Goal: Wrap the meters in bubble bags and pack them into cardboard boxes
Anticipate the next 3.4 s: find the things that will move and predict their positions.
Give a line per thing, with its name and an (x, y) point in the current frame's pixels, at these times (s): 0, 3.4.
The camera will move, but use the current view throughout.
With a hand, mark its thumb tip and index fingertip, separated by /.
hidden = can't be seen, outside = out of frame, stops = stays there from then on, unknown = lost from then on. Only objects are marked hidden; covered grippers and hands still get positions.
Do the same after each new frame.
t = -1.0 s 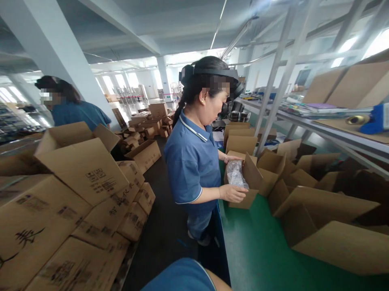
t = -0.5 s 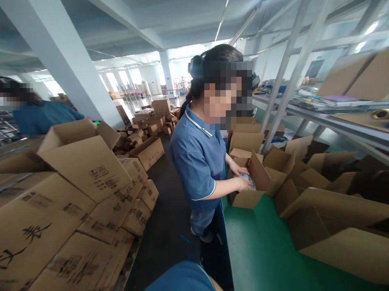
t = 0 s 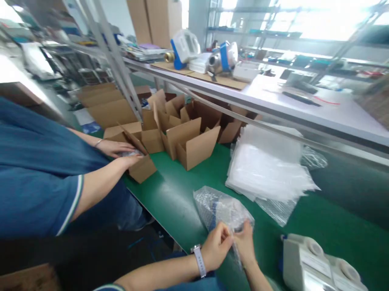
blue and white water meter: (227, 215) (204, 165)
clear bubble bag: (222, 213) (204, 179)
small cardboard box: (198, 145) (183, 199)
left hand: (235, 239)/(235, 238) (163, 197)/(170, 199)
right hand: (228, 225)/(236, 216) (209, 167)/(207, 161)

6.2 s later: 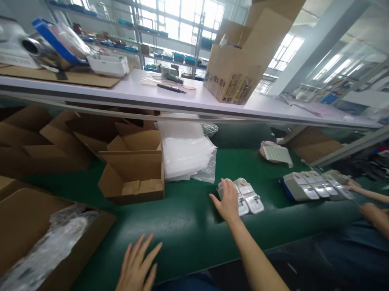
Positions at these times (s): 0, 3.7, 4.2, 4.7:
blue and white water meter: (231, 198) hidden hidden (223, 197)
clear bubble bag: hidden hidden (76, 256) (147, 247)

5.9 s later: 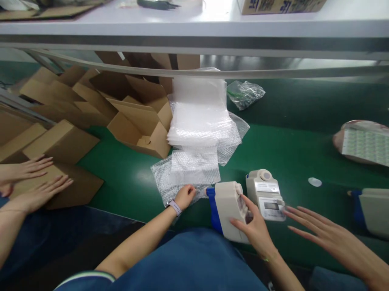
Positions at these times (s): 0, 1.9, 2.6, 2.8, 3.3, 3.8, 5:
blue and white water meter: (229, 210) (210, 199) (197, 200) (201, 196) (205, 205) (204, 185) hidden
clear bubble bag: (172, 184) (212, 201) (198, 199) (204, 199) (209, 207) (202, 191) hidden
left hand: (197, 190)/(196, 194) (223, 244)/(223, 249) (198, 225)/(204, 224) (203, 227)/(210, 228) (195, 232)/(197, 238) (193, 211)/(194, 205) unknown
right hand: (233, 214)/(241, 194) (324, 175)/(317, 171) (205, 230)/(219, 202) (226, 215)/(231, 206) (213, 233)/(212, 240) (191, 228)/(188, 229) unknown

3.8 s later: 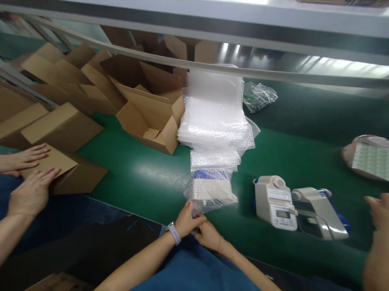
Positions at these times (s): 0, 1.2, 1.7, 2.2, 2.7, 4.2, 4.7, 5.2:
blue and white water meter: (211, 186) hidden (123, 99) (132, 128) (145, 133) (144, 156) (129, 154) (120, 153)
clear bubble bag: (210, 192) hidden (140, 108) (145, 132) (156, 136) (154, 157) (142, 157) (137, 155)
small cardboard box: (149, 123) (149, 123) (136, 131) (143, 119) (146, 120) (145, 148) (134, 150) (115, 149)

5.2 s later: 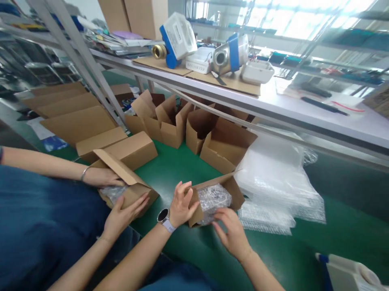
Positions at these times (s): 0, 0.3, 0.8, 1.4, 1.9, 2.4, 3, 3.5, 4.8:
small cardboard box: (213, 199) (208, 196) (213, 203) (210, 200) (208, 199) (210, 201) (182, 181) (165, 164) (165, 164)
blue and white water meter: (349, 275) (349, 275) (349, 275) (349, 275) (349, 275) (349, 275) (349, 275) (349, 275) outside
clear bubble bag: hidden hidden hidden hidden hidden hidden hidden (278, 211) (251, 228)
left hand: (196, 200)/(192, 191) (196, 199)/(181, 179) (203, 240)/(224, 229) (212, 223)/(220, 194) (214, 235)/(219, 198) (224, 217)/(231, 193) (197, 182)/(193, 165) (222, 174)/(219, 157) (265, 268)/(265, 260)
right hand: (216, 220)/(214, 214) (228, 211)/(227, 196) (240, 199)/(230, 192) (231, 206)/(235, 189) (232, 208)/(225, 195) (237, 189)/(234, 176) (245, 191)/(256, 178) (275, 210)/(272, 198) outside

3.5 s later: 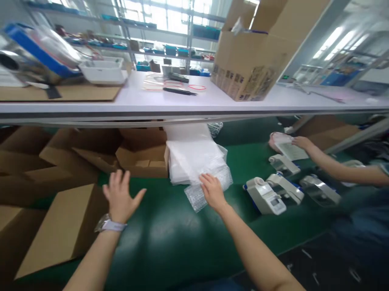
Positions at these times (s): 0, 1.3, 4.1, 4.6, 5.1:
blue and white water meter: (265, 196) (265, 201) (195, 190) (139, 229) (146, 247)
clear bubble bag: (204, 186) (197, 209) (206, 188) (156, 222) (152, 250)
small cardboard box: (143, 154) (143, 154) hidden hidden (149, 237)
left hand: (145, 190)/(132, 175) (221, 229)/(220, 224) unknown
right hand: (202, 186)/(197, 179) (272, 210)/(264, 192) (201, 200)/(206, 177) (153, 238)/(148, 211) (147, 264)/(139, 249)

